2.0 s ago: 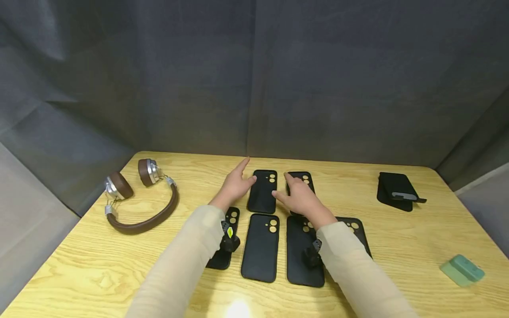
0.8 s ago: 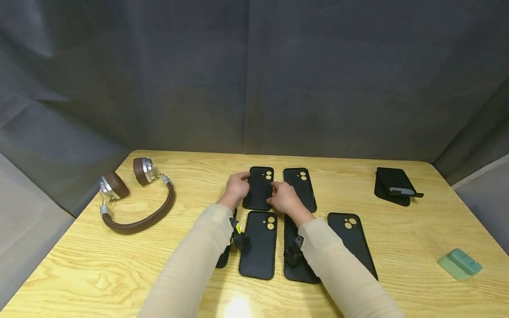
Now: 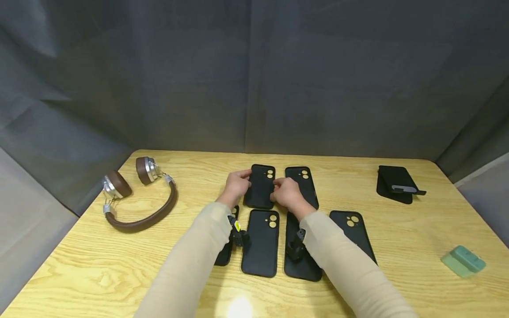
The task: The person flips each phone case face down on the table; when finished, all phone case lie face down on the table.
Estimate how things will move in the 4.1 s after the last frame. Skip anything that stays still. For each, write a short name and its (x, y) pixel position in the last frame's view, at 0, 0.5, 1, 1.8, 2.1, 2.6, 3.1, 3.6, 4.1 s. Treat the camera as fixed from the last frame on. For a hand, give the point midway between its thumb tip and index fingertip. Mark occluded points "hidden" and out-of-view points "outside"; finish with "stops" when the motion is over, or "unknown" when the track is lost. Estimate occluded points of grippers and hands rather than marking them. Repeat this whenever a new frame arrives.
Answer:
black phone case: (261, 186) (254, 182) (258, 180) (260, 181) (260, 181) (260, 181) (261, 181) (261, 180) (260, 174)
left hand: (258, 176) (254, 167) (262, 165) (268, 166) (266, 166) (265, 167) (269, 167) (261, 169) (260, 173)
right hand: (279, 188) (272, 187) (270, 188) (269, 191) (269, 186) (267, 186) (266, 185) (266, 182) (267, 178)

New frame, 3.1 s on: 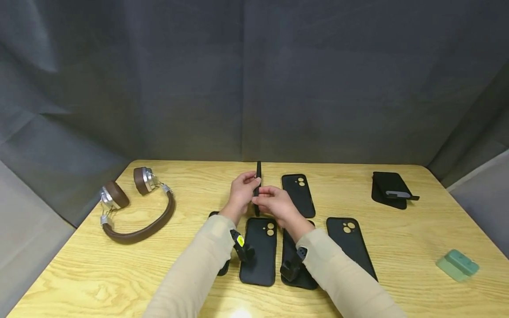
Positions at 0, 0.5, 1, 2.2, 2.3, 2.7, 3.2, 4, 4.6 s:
left hand: (266, 174) (258, 176) (257, 181) (254, 181) (253, 181) (252, 180) (254, 187) (255, 193) (255, 192)
right hand: (263, 193) (263, 189) (264, 185) (274, 191) (275, 193) (276, 193) (277, 197) (277, 203) (278, 203)

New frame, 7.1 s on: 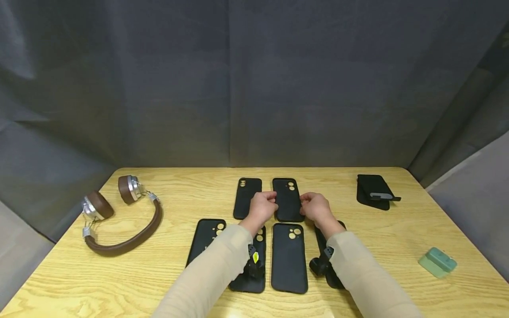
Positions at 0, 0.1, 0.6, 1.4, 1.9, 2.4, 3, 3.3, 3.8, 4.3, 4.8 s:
black phone case: (288, 200) (288, 200) (285, 196) (278, 192) (275, 194) (276, 194) (280, 193) (279, 192) (280, 193) (280, 192) (283, 186)
left hand: (283, 197) (284, 196) (281, 191) (279, 185) (280, 185) (282, 187) (282, 189) (283, 188) (284, 187) (285, 186) (281, 190)
right hand: (308, 202) (308, 202) (305, 199) (292, 203) (287, 206) (287, 207) (288, 200) (283, 197) (282, 197) (286, 195) (294, 190)

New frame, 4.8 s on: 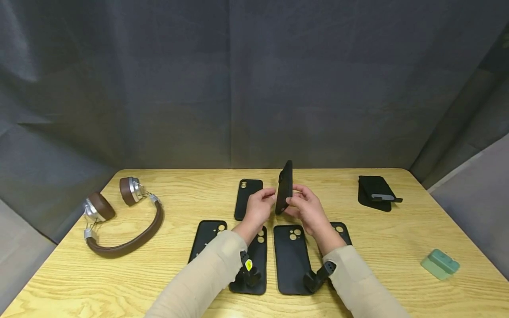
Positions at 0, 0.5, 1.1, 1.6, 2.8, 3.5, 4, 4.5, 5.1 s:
black phone case: (284, 187) (285, 185) (284, 186) (286, 192) (286, 199) stops
left hand: (282, 191) (282, 192) (279, 190) (281, 196) (283, 202) (283, 201) (259, 209) (214, 233) (201, 243)
right hand: (295, 191) (298, 191) (304, 197) (306, 203) (305, 208) (305, 203) (292, 209) (263, 233) (235, 248)

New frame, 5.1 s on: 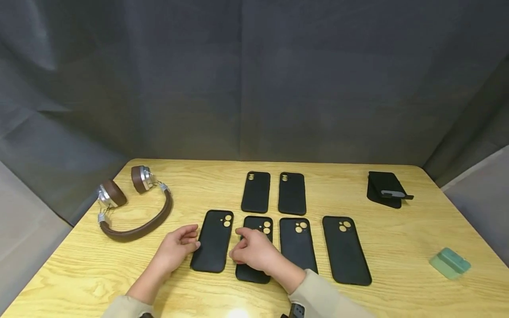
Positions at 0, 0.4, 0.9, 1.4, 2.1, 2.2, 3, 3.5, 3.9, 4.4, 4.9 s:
left hand: (208, 233) (208, 233) (211, 235) (209, 236) (204, 230) (204, 228) (214, 224) (219, 226) (224, 226) stops
right hand: (241, 239) (235, 242) (236, 241) (236, 242) (233, 238) (232, 237) (227, 242) (225, 242) (220, 246) (219, 239) (219, 240)

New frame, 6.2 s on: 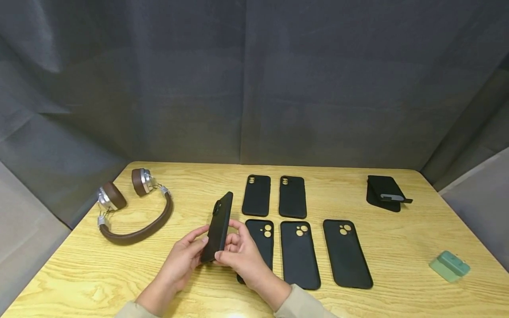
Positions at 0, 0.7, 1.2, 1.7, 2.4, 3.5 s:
black phone case: (218, 228) (213, 231) (211, 240) (210, 245) stops
left hand: (218, 229) (208, 230) (207, 238) (208, 244) (211, 249) (227, 240)
right hand: (229, 234) (234, 239) (231, 246) (229, 254) (232, 258) (246, 249)

